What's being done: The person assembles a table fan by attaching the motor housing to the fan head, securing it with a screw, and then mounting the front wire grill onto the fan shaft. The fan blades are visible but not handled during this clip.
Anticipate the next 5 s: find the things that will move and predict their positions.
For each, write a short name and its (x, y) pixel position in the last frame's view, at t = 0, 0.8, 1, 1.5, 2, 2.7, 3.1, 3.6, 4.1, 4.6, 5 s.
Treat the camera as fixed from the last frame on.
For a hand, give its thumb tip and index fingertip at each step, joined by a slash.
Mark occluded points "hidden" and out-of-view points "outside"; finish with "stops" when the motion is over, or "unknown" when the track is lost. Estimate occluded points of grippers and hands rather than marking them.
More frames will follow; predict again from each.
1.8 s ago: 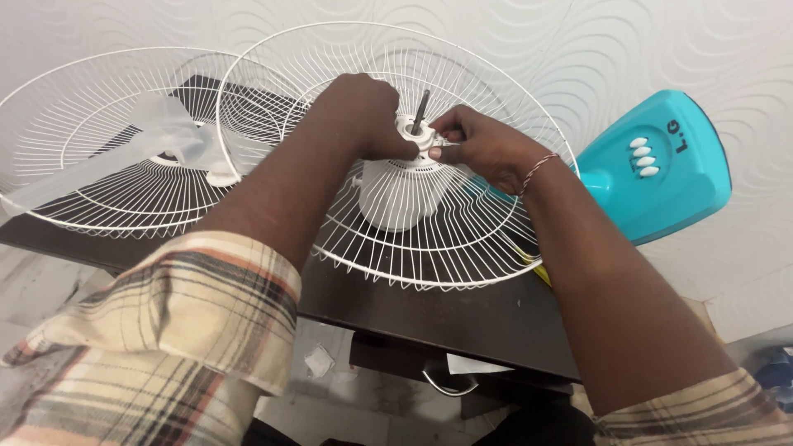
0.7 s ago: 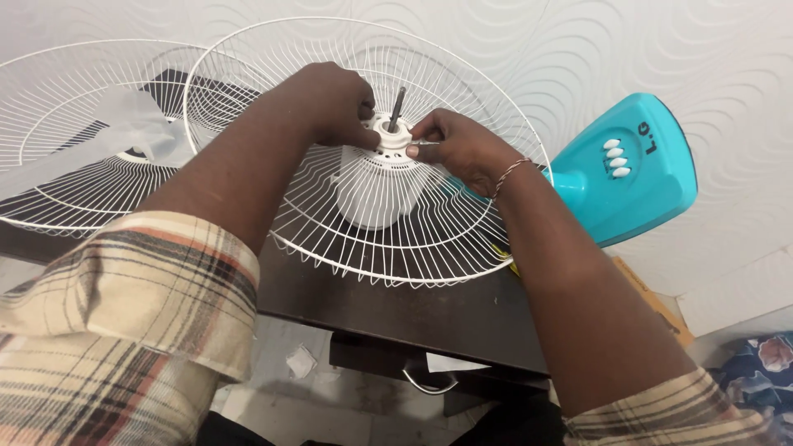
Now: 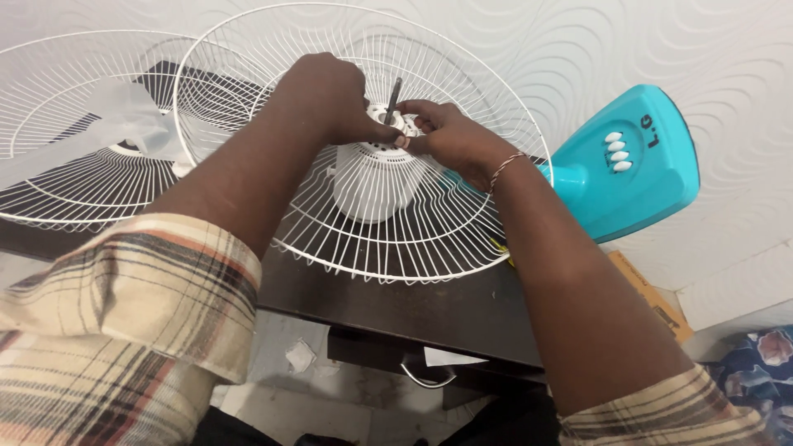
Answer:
white plastic lock nut: (389, 124) (384, 127) (385, 127) (383, 128) (383, 120) (377, 114) (378, 114) (378, 116) (380, 119) (380, 117) (378, 109)
white wire rear fan grill: (383, 139) (380, 142) (381, 141) (379, 140) (377, 135) (374, 129) (374, 131) (374, 131) (375, 133) (375, 132) (371, 126)
left hand: (393, 148)/(335, 121) (367, 142)/(355, 104) (360, 134)/(357, 104) (379, 133)/(339, 115) (392, 146)/(342, 120) (351, 106)/(337, 96) (378, 140)/(328, 114) (362, 139)/(329, 116) (349, 125)/(341, 110) (352, 116)/(328, 103) (384, 135)/(329, 108)
right hand: (399, 150)/(398, 107) (399, 159)/(403, 131) (401, 158)/(404, 138) (392, 160)/(385, 108) (396, 159)/(387, 108) (398, 150)/(392, 134) (395, 152)/(387, 106) (394, 149)/(395, 118) (396, 153)/(397, 124) (398, 152)/(397, 122) (390, 146)/(384, 105)

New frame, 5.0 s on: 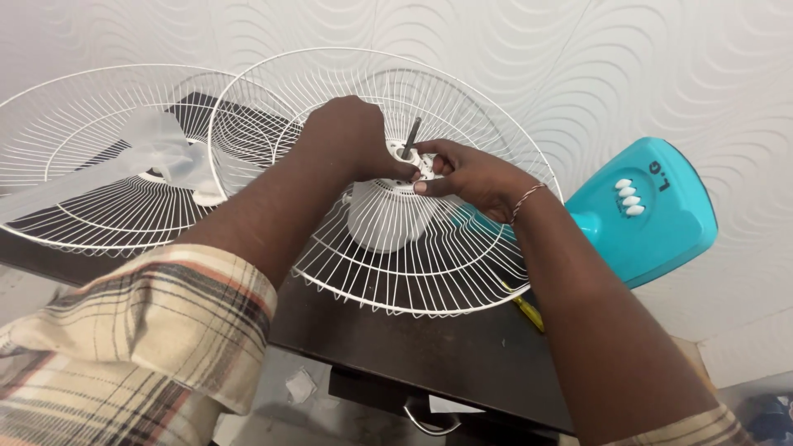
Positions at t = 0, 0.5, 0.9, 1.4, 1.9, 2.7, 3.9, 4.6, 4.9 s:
translucent plastic fan blade: (166, 150) (166, 150) (166, 150) (166, 150) (166, 150) (166, 150) (166, 150) (190, 176) (140, 139)
white wire rear fan grill: (396, 173) (397, 174) (398, 174) (402, 173) (400, 174) (400, 175) (404, 172) (414, 171) (411, 173)
left hand: (409, 182)/(359, 155) (390, 178)/(357, 155) (384, 174)/(358, 155) (383, 165)/(360, 151) (375, 164)/(359, 153) (409, 187)/(356, 152) (252, 75)/(251, 63) (172, 192)/(174, 191) (126, 164)/(132, 157)
right hand: (414, 193)/(410, 154) (418, 190)/(423, 166) (418, 189)/(424, 169) (421, 192)/(420, 149) (415, 189)/(415, 144) (418, 192)/(418, 151) (417, 187)/(434, 146) (413, 204)/(432, 161) (412, 203)/(433, 162)

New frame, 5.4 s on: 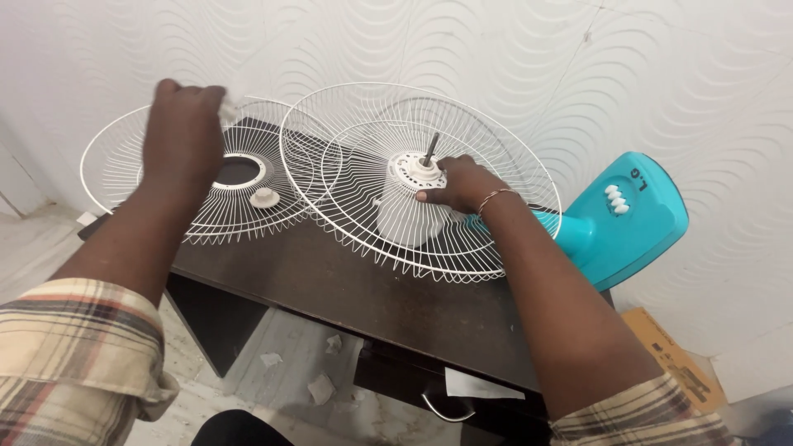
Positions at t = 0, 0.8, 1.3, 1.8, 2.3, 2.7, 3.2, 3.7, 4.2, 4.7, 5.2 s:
translucent plastic fan blade: (221, 111) (451, 95) (455, 100) (445, 110) (454, 106) (439, 113) (435, 139) (433, 136) (438, 131) (432, 134) (429, 133)
left hand: (205, 113)/(221, 92) (421, 112)/(444, 100) (415, 108)/(445, 100) (404, 101)/(426, 100) (439, 124)/(417, 109) (418, 147)/(420, 108) (419, 164)/(423, 131) (417, 163)/(424, 130) (416, 167)/(418, 135) stops
right hand: (417, 200)/(438, 165) (418, 196)/(439, 158) (412, 194)/(434, 158) (414, 195)/(437, 157) (415, 195)/(431, 156) (413, 197)/(426, 158) (409, 191)/(435, 159) (414, 191)/(433, 160) (443, 125)/(446, 134) (430, 132)/(434, 126) (431, 146)/(431, 121)

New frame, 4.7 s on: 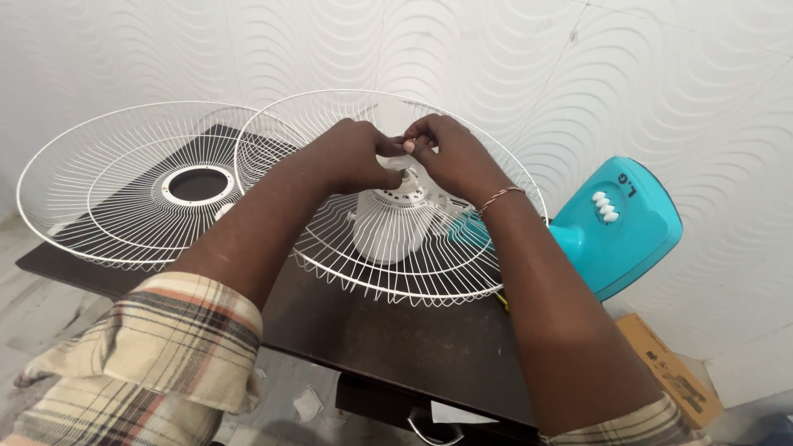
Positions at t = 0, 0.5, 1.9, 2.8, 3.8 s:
left hand: (391, 184)/(393, 155) (389, 185)/(396, 152) (403, 132)/(369, 142) (398, 141)/(383, 162) (409, 141)/(381, 149)
right hand: (407, 147)/(412, 139) (409, 160)/(409, 134) (385, 163)/(408, 132) (380, 165)/(409, 137) (423, 134)/(418, 132)

